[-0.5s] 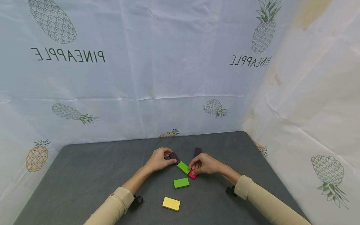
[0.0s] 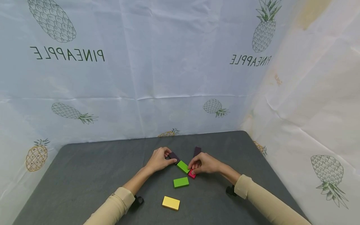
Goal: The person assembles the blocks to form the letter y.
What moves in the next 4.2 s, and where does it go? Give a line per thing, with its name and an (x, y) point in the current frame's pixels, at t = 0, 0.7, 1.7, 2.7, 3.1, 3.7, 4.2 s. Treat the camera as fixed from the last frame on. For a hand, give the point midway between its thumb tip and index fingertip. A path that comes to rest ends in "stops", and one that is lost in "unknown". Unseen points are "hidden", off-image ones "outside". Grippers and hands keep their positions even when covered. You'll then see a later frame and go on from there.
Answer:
left hand: (173, 159) (172, 159) (169, 158) (182, 186) (185, 186) (186, 186) (182, 187)

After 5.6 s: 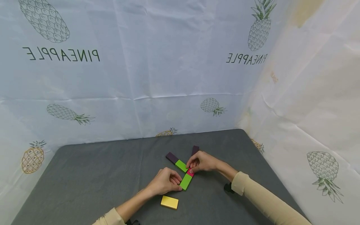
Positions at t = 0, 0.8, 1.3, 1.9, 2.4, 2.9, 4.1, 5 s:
yellow block: (170, 202) (170, 202) (169, 203) (171, 203) (173, 194) (175, 193) (178, 196) (178, 197)
left hand: (182, 189) (182, 190) (173, 200) (171, 207) (173, 200) (176, 200) (176, 204) (176, 205)

